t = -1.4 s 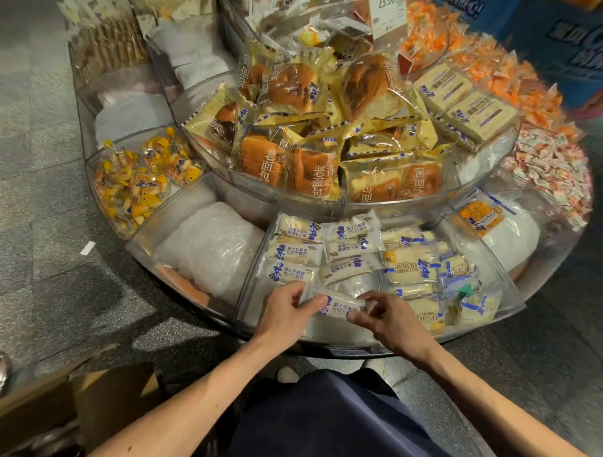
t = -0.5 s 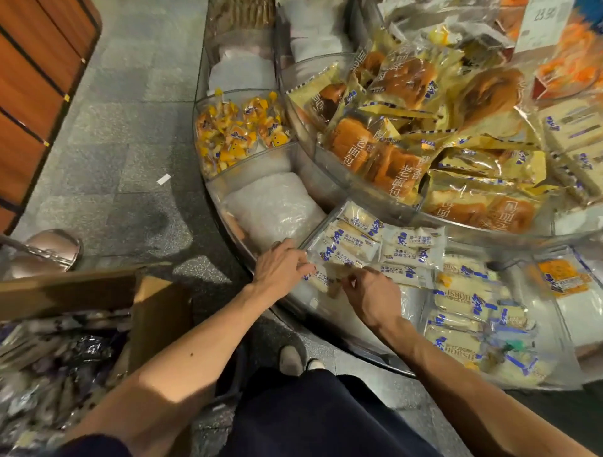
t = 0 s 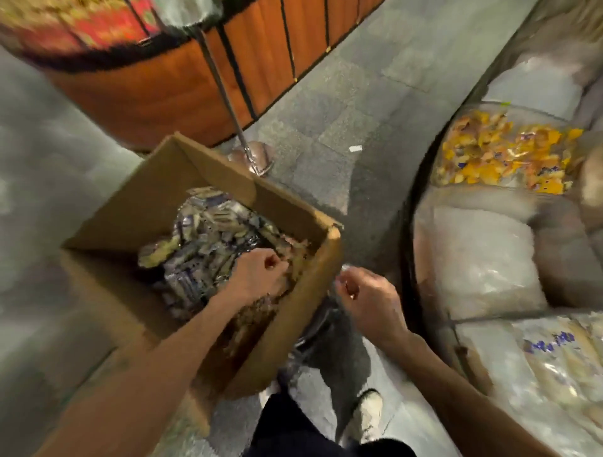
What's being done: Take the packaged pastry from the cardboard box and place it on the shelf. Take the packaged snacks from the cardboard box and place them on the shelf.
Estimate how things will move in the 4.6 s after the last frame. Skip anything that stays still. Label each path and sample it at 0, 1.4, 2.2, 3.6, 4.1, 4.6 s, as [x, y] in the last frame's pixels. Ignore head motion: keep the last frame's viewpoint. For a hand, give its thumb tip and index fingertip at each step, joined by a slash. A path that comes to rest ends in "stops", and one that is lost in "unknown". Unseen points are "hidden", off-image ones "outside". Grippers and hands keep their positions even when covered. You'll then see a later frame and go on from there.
square toast packet with blue-striped back: hidden [208, 286] [346, 234] outside outside outside
square beige toast packet: hidden [227, 281] [439, 266] outside outside outside
left hand: [285, 265]/[277, 276] [187, 296]/[191, 280] [339, 268]/[323, 237] outside outside outside
right hand: [336, 281]/[343, 293] [237, 278]/[238, 268] [464, 269]/[460, 238] outside outside outside

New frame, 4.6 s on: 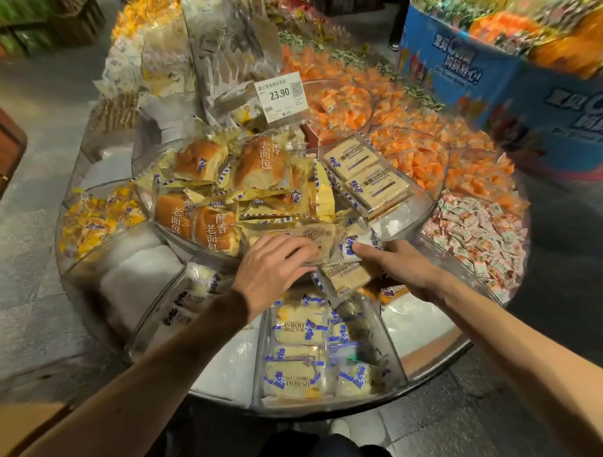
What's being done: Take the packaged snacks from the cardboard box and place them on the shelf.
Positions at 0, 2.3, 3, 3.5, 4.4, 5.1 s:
square toast packet with blue-striped back: [314, 242] [362, 153] [352, 150] stops
square beige toast packet: [349, 273] [454, 177] [348, 297] [265, 331] [241, 322] [269, 304]
small white snack packet with blue logo: [354, 245] [457, 153] [333, 280] [201, 352] [159, 342] hidden
left hand: [306, 271]/[310, 244] [389, 139]/[368, 132] [330, 299]/[306, 248] [218, 348]/[197, 330] [167, 328]/[152, 336] [273, 287]/[268, 251]
right hand: [348, 243]/[361, 261] [452, 158]/[450, 176] [328, 279]/[324, 276] [264, 318]/[283, 329] [251, 307]/[257, 323] [268, 287]/[280, 294]

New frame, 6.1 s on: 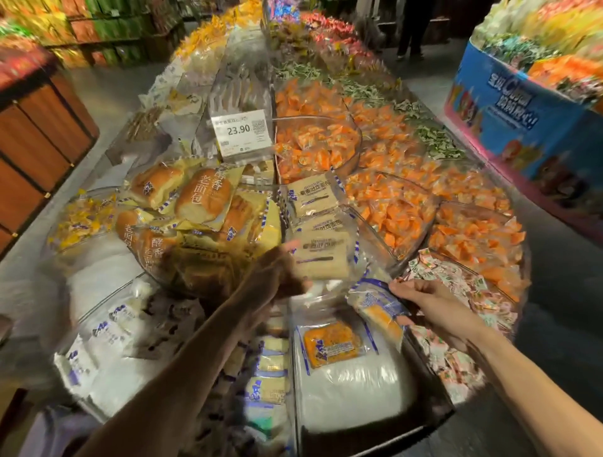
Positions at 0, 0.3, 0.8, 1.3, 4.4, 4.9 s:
square beige toast packet: [322, 256] [330, 228] [327, 223] stops
toast packet with blue and orange label: [379, 305] [395, 287] [378, 282] [357, 270] hidden hidden
left hand: [294, 258]/[302, 244] [319, 229]/[310, 221] [371, 245]/[356, 261] [369, 315]/[374, 301] outside outside
right hand: [387, 287]/[387, 298] [402, 276]/[410, 276] [387, 274]/[393, 271] [360, 279]/[358, 274] outside outside

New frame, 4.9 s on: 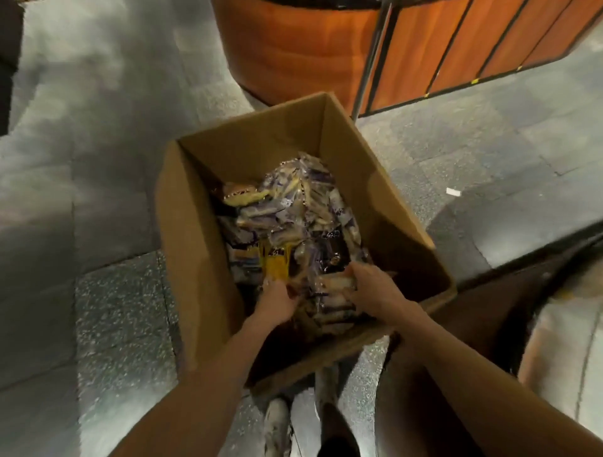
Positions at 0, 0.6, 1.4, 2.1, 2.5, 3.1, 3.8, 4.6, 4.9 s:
pale cake packet with blue lettering: hidden [333, 289] [322, 241] outside hidden hidden hidden outside outside
brown bread bun in gold wrapper: hidden [364, 301] [380, 263] hidden hidden hidden hidden hidden hidden
left hand: [299, 296]/[296, 296] [325, 296]/[316, 289] [319, 255]/[307, 237] outside unknown
right hand: [343, 288]/[346, 276] [369, 298]/[357, 280] [375, 252]/[385, 258] unknown

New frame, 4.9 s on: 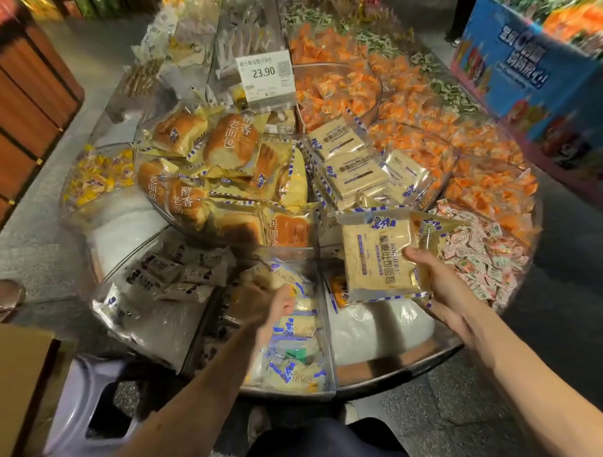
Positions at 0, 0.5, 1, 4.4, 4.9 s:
pale cake packet with blue lettering: [278, 283] [285, 284] [292, 293] hidden hidden
square beige toast packet with blue edging: [380, 256] [368, 263] [369, 272] hidden [346, 174]
brown bread bun in gold wrapper: [431, 243] [418, 250] [415, 251] [511, 161] [338, 253]
left hand: [302, 283]/[302, 288] [303, 285]/[298, 290] [287, 298]/[287, 291] unknown
right hand: [404, 251]/[387, 246] [386, 259]/[379, 254] [388, 265]/[379, 259] [556, 150]/[502, 160] [351, 236]/[333, 241]

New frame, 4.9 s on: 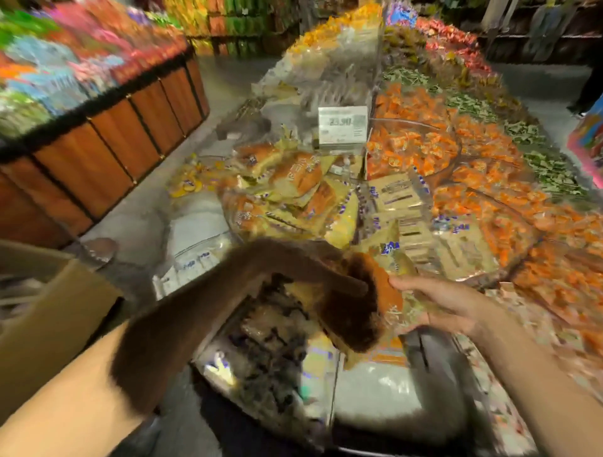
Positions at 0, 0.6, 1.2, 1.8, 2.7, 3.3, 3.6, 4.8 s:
brown bread bun in gold wrapper: [363, 300] [158, 237] [197, 193] [176, 172] [249, 132] [243, 144] [228, 136] hidden
right hand: [377, 287]/[363, 287] [141, 253]/[182, 244] [190, 205]/[212, 196] [169, 174]/[187, 181] [244, 131]/[253, 129] [244, 142]/[253, 144] [224, 140]/[238, 134] [29, 301]/[41, 277]

